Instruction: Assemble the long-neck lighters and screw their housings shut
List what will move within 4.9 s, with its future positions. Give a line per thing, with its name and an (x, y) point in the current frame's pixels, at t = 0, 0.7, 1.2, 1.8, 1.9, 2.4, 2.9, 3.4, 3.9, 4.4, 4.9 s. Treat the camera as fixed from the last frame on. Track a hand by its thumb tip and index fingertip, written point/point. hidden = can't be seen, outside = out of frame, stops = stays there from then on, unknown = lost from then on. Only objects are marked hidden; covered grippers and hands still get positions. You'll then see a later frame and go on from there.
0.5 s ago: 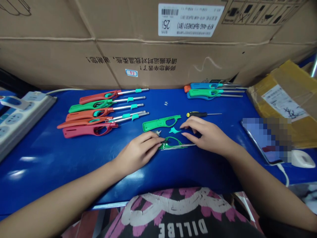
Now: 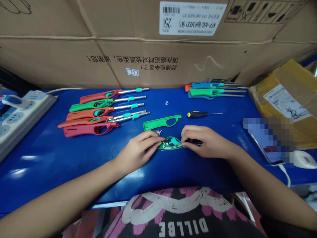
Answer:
left hand: (160, 145)/(167, 140) (162, 145)/(166, 142) (162, 148)/(169, 144) stops

